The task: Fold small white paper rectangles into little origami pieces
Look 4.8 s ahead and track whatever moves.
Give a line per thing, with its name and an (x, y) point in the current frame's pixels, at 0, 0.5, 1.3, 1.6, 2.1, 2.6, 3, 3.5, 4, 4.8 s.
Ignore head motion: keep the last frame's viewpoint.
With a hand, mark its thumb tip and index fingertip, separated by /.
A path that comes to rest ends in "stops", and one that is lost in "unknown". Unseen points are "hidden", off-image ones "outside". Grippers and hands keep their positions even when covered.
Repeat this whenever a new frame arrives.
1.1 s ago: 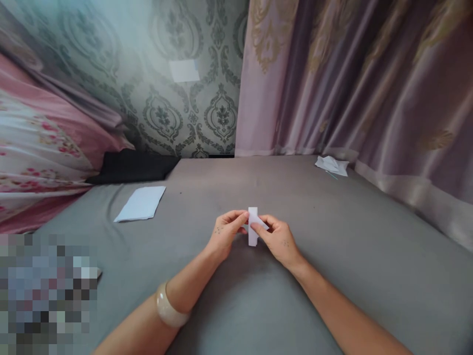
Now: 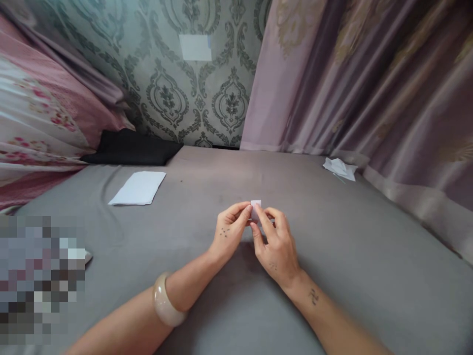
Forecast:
small folded white paper: (256, 210) (255, 210) (256, 212) (256, 212) (256, 213) (259, 216) (259, 215) (257, 215) (257, 218) (258, 221)
left hand: (254, 208)/(256, 205) (253, 207)/(255, 205) (255, 209)/(258, 207) (255, 210)/(259, 207) (256, 211)/(259, 208) (257, 212)/(260, 211) (257, 211)/(260, 210) (257, 212)/(260, 210) (258, 213)/(262, 211) (262, 216)/(265, 212)
right hand: (256, 227)/(256, 204) (257, 224)/(255, 205) (262, 216)/(260, 210) (260, 217)/(257, 207) (264, 217)/(257, 213) (263, 214)/(265, 206) (258, 220)/(263, 211) (263, 219)/(254, 210) (260, 214)/(255, 210) (263, 212)/(258, 213)

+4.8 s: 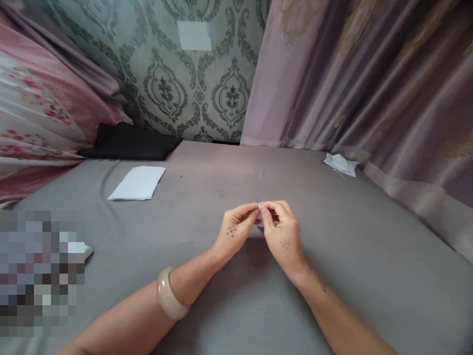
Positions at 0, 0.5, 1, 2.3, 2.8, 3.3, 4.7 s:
small folded white paper: (260, 216) (261, 221) (258, 225) (259, 228) (256, 232) stops
left hand: (264, 211)/(267, 207) (264, 212)/(266, 207) (261, 211)/(265, 210) (256, 210)/(255, 213) (253, 212)/(252, 216) (254, 212)/(255, 213) (260, 209)/(258, 214)
right hand: (265, 207)/(260, 208) (267, 206)/(261, 210) (264, 211)/(260, 214) (258, 212)/(257, 210) (257, 215)/(254, 212) (263, 217)/(251, 207) (260, 214)/(256, 218)

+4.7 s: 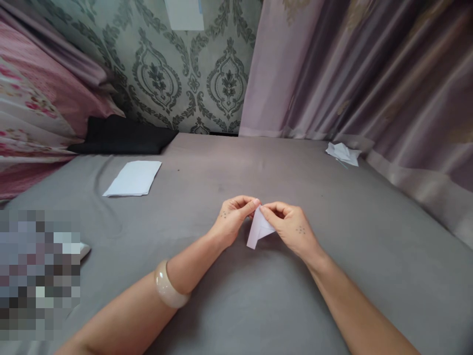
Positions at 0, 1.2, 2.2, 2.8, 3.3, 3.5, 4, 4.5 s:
small folded white paper: (259, 226) (270, 225) (275, 203) (276, 202) (264, 207) (262, 201) stops
left hand: (261, 201)/(259, 207) (257, 206)/(263, 196) (273, 220)/(268, 225) (272, 218)/(272, 218) (263, 202)/(262, 201) (260, 200)/(260, 198) (261, 202)/(265, 196) (261, 202)/(264, 197)
right hand: (261, 207)/(257, 211) (264, 209)/(264, 214) (270, 206)/(267, 209) (277, 198)/(272, 200) (265, 206)/(260, 206) (271, 206)/(269, 203) (270, 207)/(262, 203) (270, 212)/(260, 198)

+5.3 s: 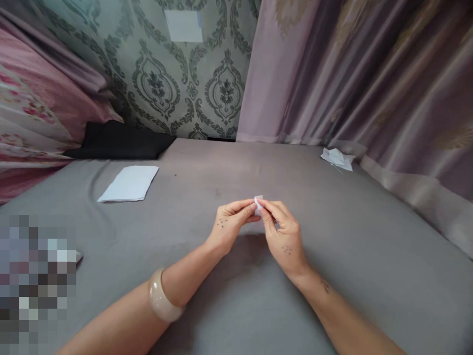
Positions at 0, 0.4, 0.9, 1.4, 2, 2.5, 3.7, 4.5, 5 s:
small folded white paper: (258, 206) (260, 209) (260, 220) (254, 223) (257, 223) (256, 227) (252, 230) stops
left hand: (257, 207)/(260, 201) (259, 208)/(263, 201) (261, 208)/(264, 208) (255, 204)/(257, 208) (256, 204)/(258, 209) (258, 208)/(257, 210) (255, 208)/(254, 211) stops
right hand: (263, 210)/(255, 200) (263, 209)/(257, 206) (263, 209)/(259, 213) (256, 212)/(252, 219) (252, 216)/(255, 225) (259, 209)/(257, 206) (264, 218)/(251, 208) (261, 209)/(253, 214) (256, 213)/(255, 217)

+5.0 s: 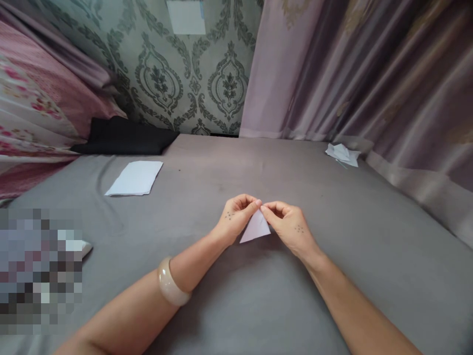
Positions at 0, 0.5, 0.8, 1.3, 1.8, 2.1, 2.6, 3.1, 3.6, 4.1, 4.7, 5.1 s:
small folded white paper: (256, 226) (257, 225) (257, 225) (268, 212) (270, 211) (269, 211) (257, 204) (256, 205) (251, 207) (256, 212) (267, 219) (265, 228)
left hand: (264, 202)/(259, 208) (260, 199)/(255, 205) (259, 201)/(255, 207) (263, 201)/(264, 208) (267, 206)/(266, 211) (267, 209)/(267, 208) (259, 208)/(257, 207) (253, 208)/(253, 200) (252, 208)/(255, 196) (255, 211)/(260, 200) (269, 222)/(270, 202) (273, 217)/(275, 221)
right hand: (260, 207)/(259, 212) (259, 205)/(256, 209) (258, 205)/(254, 209) (272, 199)/(268, 201) (276, 199)/(272, 201) (273, 200)/(269, 201) (262, 209)/(266, 192) (265, 211)/(262, 215) (262, 213)/(258, 217) (273, 204)/(268, 200) (274, 205)/(274, 216) (267, 212)/(267, 220)

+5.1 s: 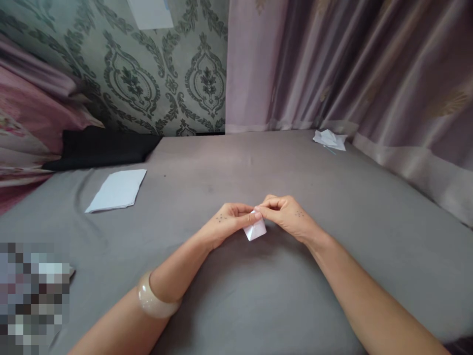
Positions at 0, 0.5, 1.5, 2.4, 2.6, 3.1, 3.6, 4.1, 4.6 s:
small folded white paper: (255, 226) (246, 213) (248, 208) (250, 209) (252, 209) (250, 209) (253, 196) (250, 198) (253, 204)
left hand: (261, 213)/(265, 216) (251, 203)/(249, 206) (249, 201)/(245, 207) (249, 199)/(241, 214) (251, 201)/(245, 213) (250, 202)/(243, 212) (250, 202)/(248, 202) (249, 198)/(250, 198) (249, 206)/(255, 205)
right hand: (255, 209)/(256, 216) (251, 204)/(244, 210) (251, 202)/(248, 205) (244, 214)/(245, 215) (245, 216)/(245, 215) (246, 213)/(245, 216) (253, 198)/(250, 200) (256, 200)/(253, 197) (257, 205)/(249, 204)

